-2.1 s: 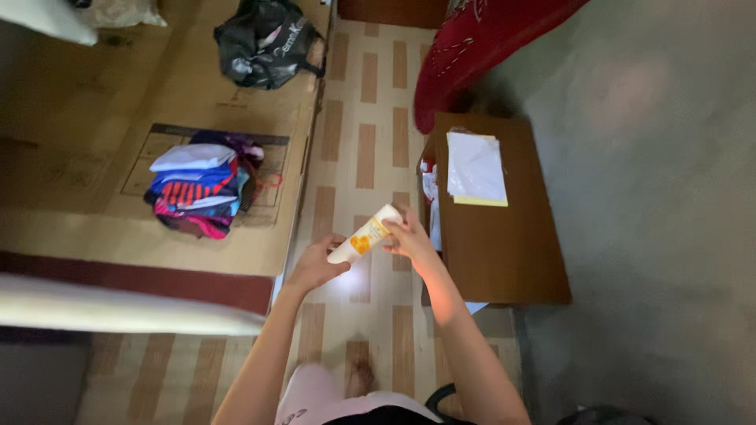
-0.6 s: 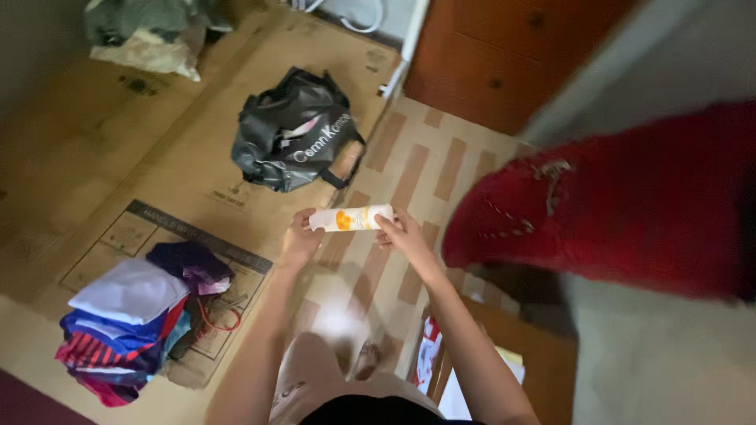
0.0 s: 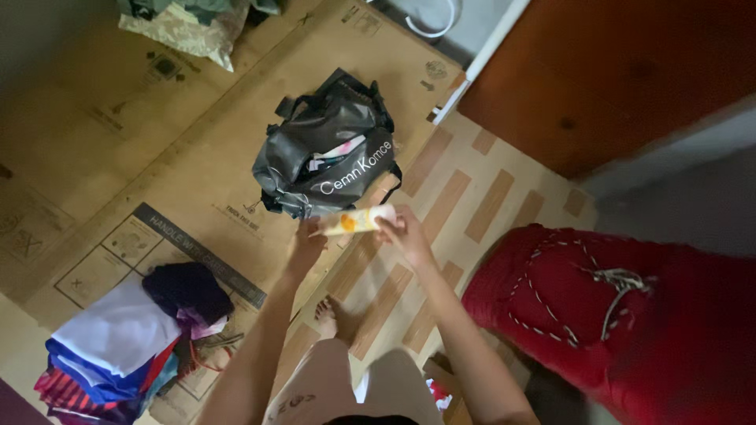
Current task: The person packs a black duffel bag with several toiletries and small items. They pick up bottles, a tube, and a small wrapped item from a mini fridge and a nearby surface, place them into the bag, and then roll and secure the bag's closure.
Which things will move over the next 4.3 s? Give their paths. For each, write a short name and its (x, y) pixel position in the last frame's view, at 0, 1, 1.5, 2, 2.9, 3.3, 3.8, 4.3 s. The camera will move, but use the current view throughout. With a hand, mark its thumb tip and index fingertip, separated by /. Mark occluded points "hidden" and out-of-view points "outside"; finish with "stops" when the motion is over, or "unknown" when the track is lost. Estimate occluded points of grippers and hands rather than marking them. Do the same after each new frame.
white lotion bottle with orange label: (354, 221) (334, 161) (328, 148) (328, 148) hidden hidden hidden hidden
left hand: (325, 237)/(319, 219) (344, 198)/(331, 186) (308, 245)/(293, 233) (270, 352)/(245, 344) outside outside outside unknown
right hand: (379, 219)/(387, 213) (340, 163)/(343, 167) (341, 214)/(336, 214) (313, 290)/(306, 288) outside outside outside outside

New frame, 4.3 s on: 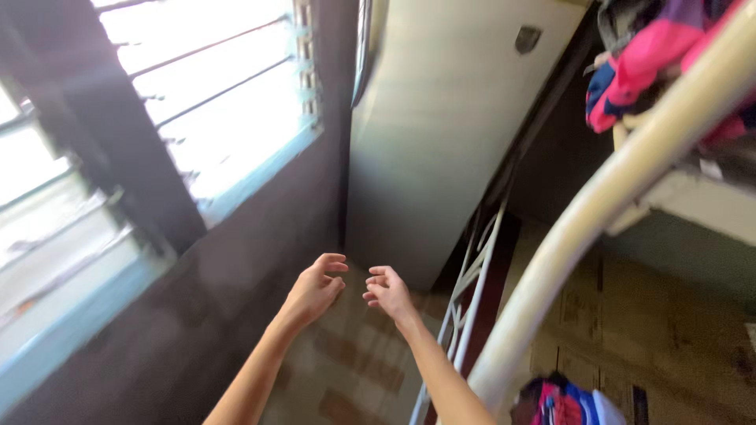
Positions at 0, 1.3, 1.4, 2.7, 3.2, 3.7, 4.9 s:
glass perfume bottle with gold sprayer: hidden outside outside outside outside (456, 115) outside
left hand: (342, 283)/(343, 260) (417, 16)/outside (428, 9)/outside outside outside (460, 123)/(467, 120) outside
right hand: (374, 284)/(371, 271) (464, 2)/outside outside outside outside (464, 137)/(464, 143) outside

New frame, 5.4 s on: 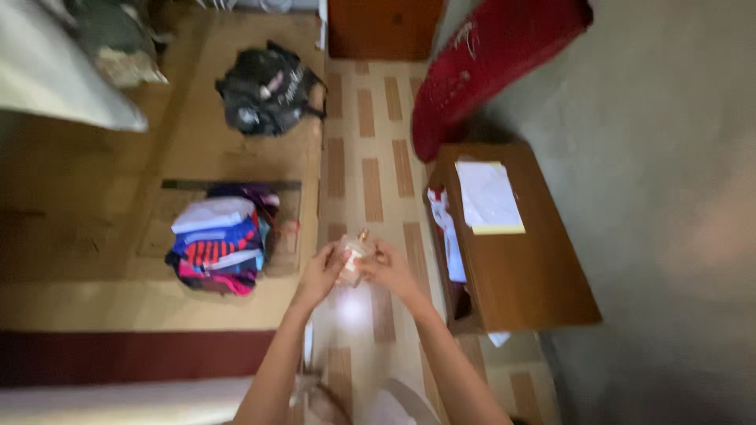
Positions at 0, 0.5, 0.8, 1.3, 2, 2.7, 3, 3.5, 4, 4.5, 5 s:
glass perfume bottle with gold sprayer: (353, 259) (371, 201) (394, 165) (378, 131) (371, 69) (354, 55) (342, 50) (326, 47) (303, 56) (303, 86) hidden
black duffel bag: (267, 91) (267, 91) (267, 91) (267, 91) (267, 91) (267, 91) (267, 91) (267, 91) (267, 91) (300, 84) (296, 60)
left hand: (347, 255)/(344, 248) (364, 199)/(358, 198) (389, 163)/(382, 162) (375, 126)/(370, 129) (367, 68)/(365, 70) (351, 58)/(344, 63) (338, 55)/(331, 60) (317, 90)/(315, 90) (304, 107)/(299, 109) (313, 118)/(307, 118) (313, 97)/(309, 97)
right hand: (359, 264)/(363, 254) (376, 199)/(378, 193) (399, 161)/(399, 159) (383, 126)/(385, 125) (378, 59)/(378, 56) (357, 44)/(357, 50) (345, 36)/(345, 41) (326, 43)/(327, 45) (308, 57)/(304, 52) (306, 84)/(298, 82) (319, 101)/(315, 104)

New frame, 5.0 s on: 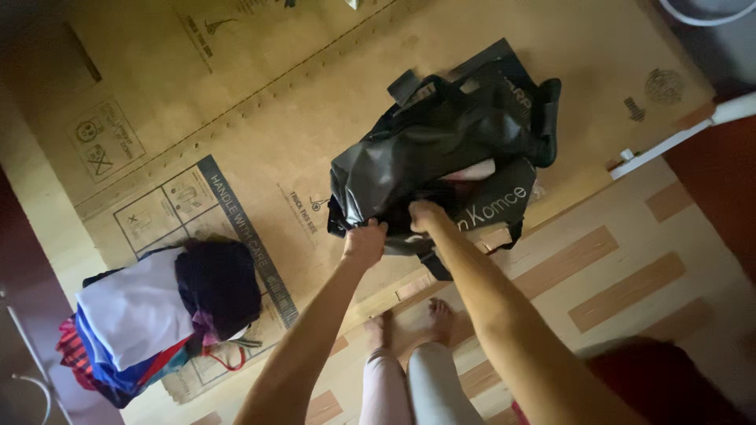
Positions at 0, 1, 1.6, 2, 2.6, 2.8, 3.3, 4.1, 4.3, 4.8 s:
black duffel bag: (439, 161) (417, 150) stops
left hand: (379, 243)/(381, 230) (287, 339)/(280, 304) outside outside outside outside outside outside unknown
right hand: (418, 223)/(414, 216) (384, 305)/(383, 275) outside/(201, 399) outside outside outside outside outside outside unknown

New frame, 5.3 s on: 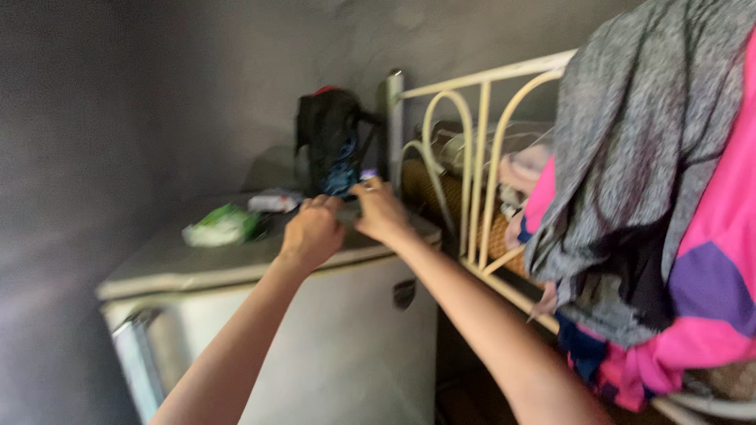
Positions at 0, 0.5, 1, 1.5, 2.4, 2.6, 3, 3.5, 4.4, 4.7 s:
small purple deodorant bottle: (370, 179) (364, 175) (357, 171) (391, 236) outside outside hidden hidden outside outside
left hand: (338, 224)/(338, 204) (326, 191)/(326, 182) (326, 197)/(328, 189) (378, 246)/(381, 231) outside outside unknown
right hand: (358, 219)/(352, 189) (348, 186)/(346, 159) (353, 188)/(345, 172) (383, 240)/(392, 201) outside outside unknown

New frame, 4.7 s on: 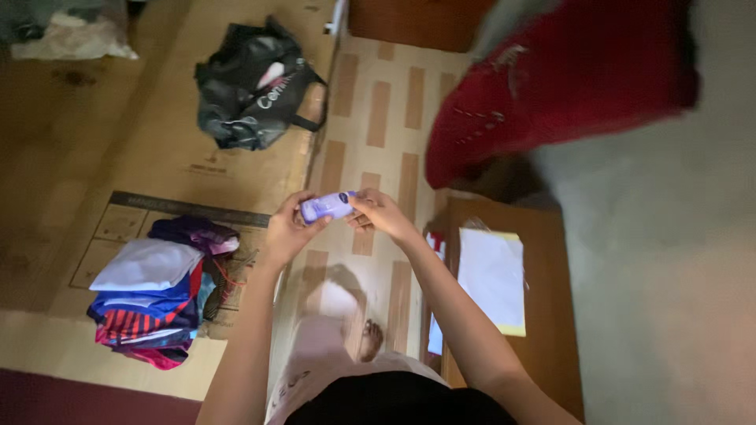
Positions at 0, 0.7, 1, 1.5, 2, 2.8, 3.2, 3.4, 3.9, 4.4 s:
small purple deodorant bottle: (327, 208) (312, 89) (307, 75) (292, 61) (295, 72) (305, 52) stops
left hand: (328, 218)/(313, 193) (316, 102)/(307, 84) (315, 92)/(299, 83) (298, 85)/(279, 77) (301, 91)/(281, 84) (292, 91)/(279, 81) (277, 99)/(265, 89) (261, 109)/(252, 102) (255, 146)/(245, 143) (264, 177)/(248, 177)
right hand: (352, 196)/(350, 203) (335, 92)/(333, 93) (332, 57)/(321, 65) (342, 33)/(337, 38) (340, 44)/(336, 48) (330, 58)/(326, 62) (302, 83)/(298, 87) (289, 99)/(285, 102) (276, 129)/(272, 133) (276, 165)/(268, 170)

